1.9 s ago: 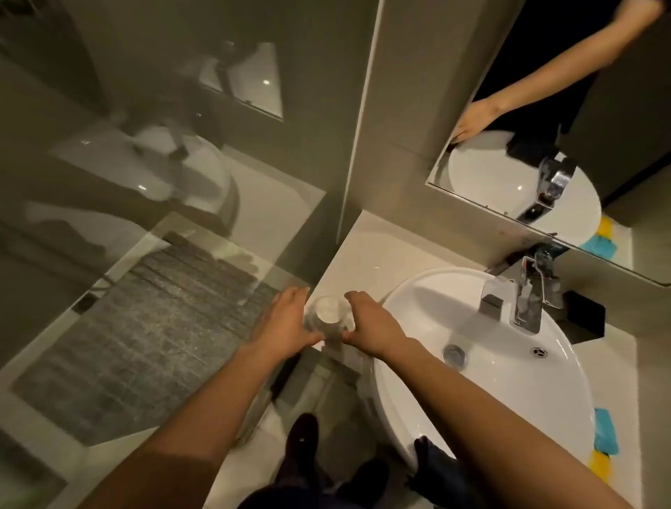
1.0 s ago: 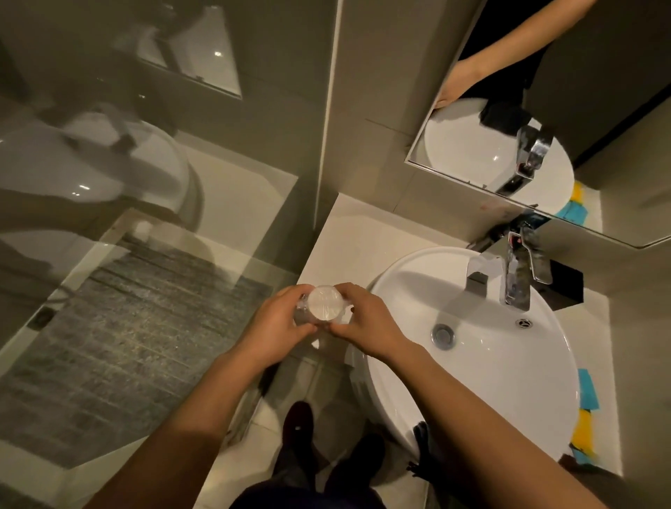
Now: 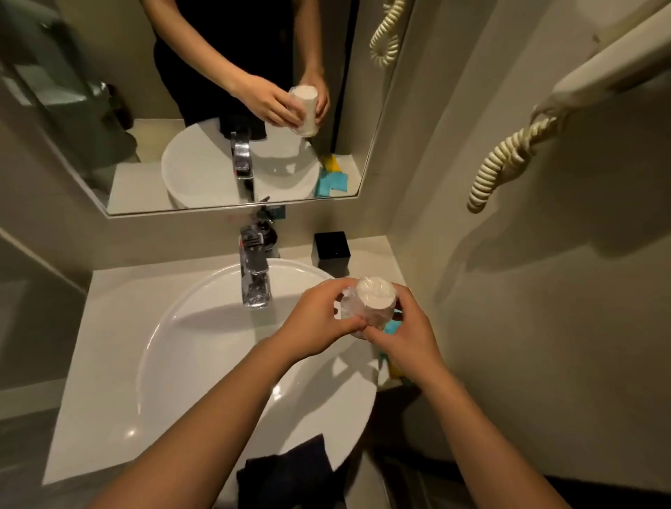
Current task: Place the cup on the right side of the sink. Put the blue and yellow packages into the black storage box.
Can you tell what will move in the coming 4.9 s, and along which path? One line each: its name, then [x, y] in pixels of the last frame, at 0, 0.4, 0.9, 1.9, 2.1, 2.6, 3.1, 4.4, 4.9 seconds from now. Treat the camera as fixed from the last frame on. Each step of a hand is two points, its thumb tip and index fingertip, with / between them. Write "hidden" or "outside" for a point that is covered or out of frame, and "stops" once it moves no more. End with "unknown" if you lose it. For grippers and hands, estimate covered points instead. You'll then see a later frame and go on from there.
white plastic-wrapped cup: [370, 304] [400, 253] [389, 235] [382, 237] stops
long blue package: [385, 346] [385, 346] [385, 346] [385, 346] [385, 346] [385, 346] [372, 326] [336, 209] [326, 227]
left hand: [369, 321]/[363, 281] [391, 269]/[384, 249] [382, 247]/[389, 235] [376, 257]/[368, 243] [343, 284]/[337, 267] [309, 295]/[292, 280] [311, 291]/[282, 274] [306, 283]/[287, 274] [303, 283]/[283, 267]
right hand: [354, 326]/[375, 286] [384, 272]/[404, 246] [381, 257]/[389, 240] [382, 269]/[388, 256] [394, 297]/[400, 285] [388, 322]/[396, 317] [366, 325]/[371, 321] [338, 200]/[340, 201] [330, 218]/[329, 218]

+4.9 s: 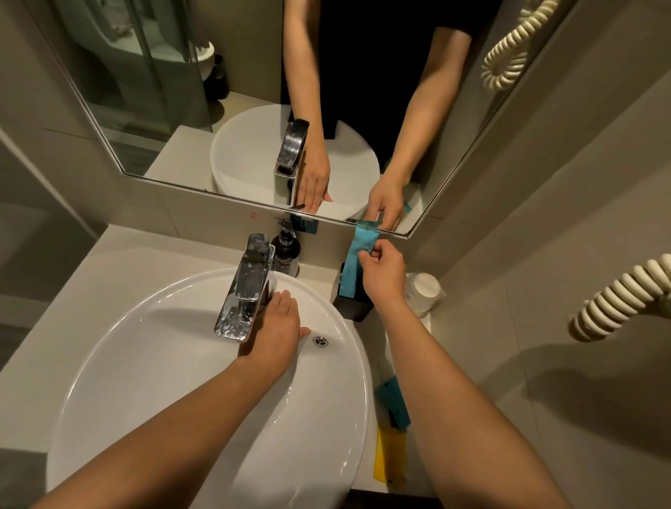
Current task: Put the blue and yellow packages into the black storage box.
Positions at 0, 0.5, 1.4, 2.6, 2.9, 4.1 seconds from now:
long translucent white package: hidden hidden [397, 384] [422, 320] [401, 254] [376, 266]
left hand: [306, 317]/[291, 290] [307, 324]/[292, 299] [307, 327]/[291, 306] [307, 327]/[292, 305] [307, 327]/[292, 304] [306, 323]/[291, 294]
right hand: [365, 252]/[364, 251] [400, 313]/[400, 308] [409, 359]/[408, 363] [458, 287]/[455, 287] [426, 221]/[424, 225] [400, 265]/[400, 259]

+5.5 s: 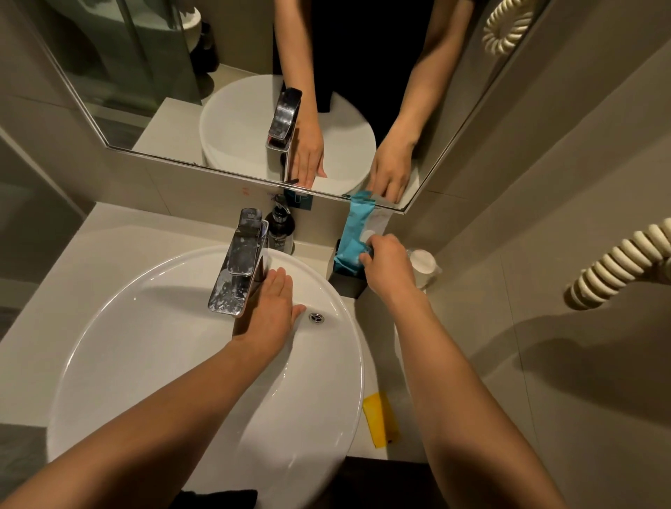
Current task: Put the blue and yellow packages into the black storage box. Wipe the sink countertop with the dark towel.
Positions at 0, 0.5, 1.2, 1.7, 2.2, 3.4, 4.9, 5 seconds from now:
small yellow package: [379, 420] [379, 420] [379, 420] [374, 419] [393, 285] [346, 271] stops
dark towel: [215, 500] [215, 500] [215, 500] [215, 500] [215, 500] [215, 500] outside outside
left hand: [302, 298]/[287, 268] [302, 299]/[286, 269] [300, 299]/[285, 269] [300, 306]/[285, 281] [301, 302]/[286, 276] [301, 299]/[286, 269] outside/[166, 501] outside/[167, 502]
right hand: [365, 251]/[367, 251] [357, 268]/[358, 259] [391, 280]/[385, 284] [380, 408]/[387, 401] [410, 287]/[407, 290] [361, 268]/[359, 276] [231, 498]/[242, 492] [221, 499]/[233, 491]

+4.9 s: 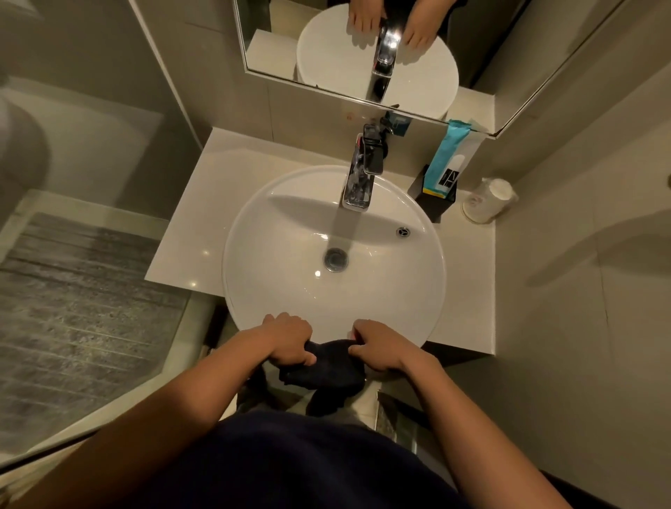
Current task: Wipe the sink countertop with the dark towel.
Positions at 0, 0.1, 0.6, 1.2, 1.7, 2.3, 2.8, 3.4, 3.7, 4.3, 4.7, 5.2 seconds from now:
dark towel: [327, 366] [326, 363] [291, 278] [193, 153] [213, 129] [220, 131] [219, 135] [196, 158] [182, 187] [153, 242] [139, 263] [178, 151]
left hand: [316, 356]/[301, 346] [316, 353]/[305, 344] [267, 284]/[260, 269] [185, 158]/[182, 141] [205, 125]/[192, 115] [261, 157]/[244, 139] [249, 159]/[241, 137] [221, 179]/[223, 161] [210, 208]/[212, 191] [188, 262]/[193, 250] [166, 282]/[180, 278] [190, 155]/[200, 173]
right hand: [351, 346]/[356, 345] [349, 341]/[354, 340] [331, 263]/[331, 263] [251, 150]/[251, 151] [256, 126]/[267, 123] [292, 179]/[305, 163] [296, 190]/[324, 172] stops

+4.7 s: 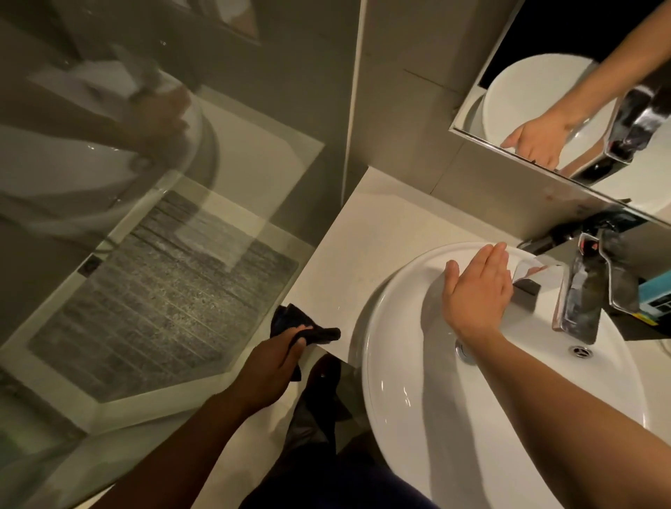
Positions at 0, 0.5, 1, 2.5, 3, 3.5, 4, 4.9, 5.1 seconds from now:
dark towel: [300, 332] [367, 229] [423, 202] [334, 307] [323, 357] [452, 191] [462, 226] [377, 257] [359, 273]
left hand: [301, 337]/[313, 333] [364, 209]/[367, 229] [427, 209]/[432, 206] [345, 330]/[354, 322] [318, 325]/[328, 338] [451, 184]/[455, 194] [466, 238]/[475, 243] [381, 270]/[396, 261] [367, 290]/[381, 275]

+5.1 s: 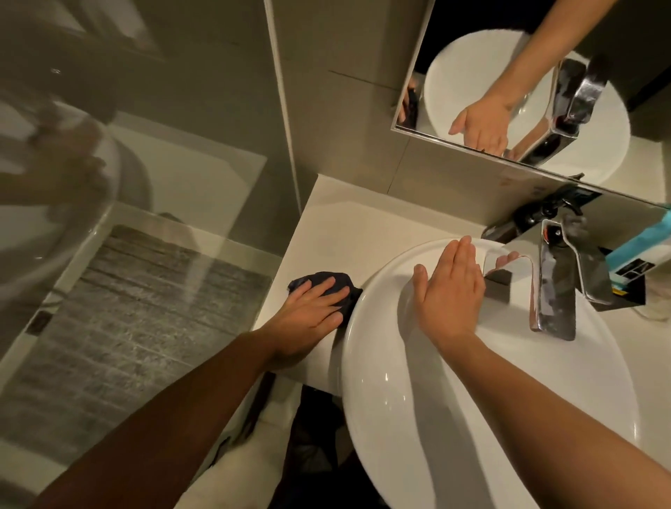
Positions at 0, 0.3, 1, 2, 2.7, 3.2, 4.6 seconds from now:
dark towel: [326, 294] [311, 327] [307, 406] outside outside outside outside
left hand: [337, 311]/[350, 291] [327, 349]/[335, 322] [318, 419]/[322, 392] outside outside outside/[456, 478] outside/[435, 497]
right hand: [425, 267]/[460, 246] [425, 267]/[460, 247] [403, 320]/[417, 287] outside outside outside outside

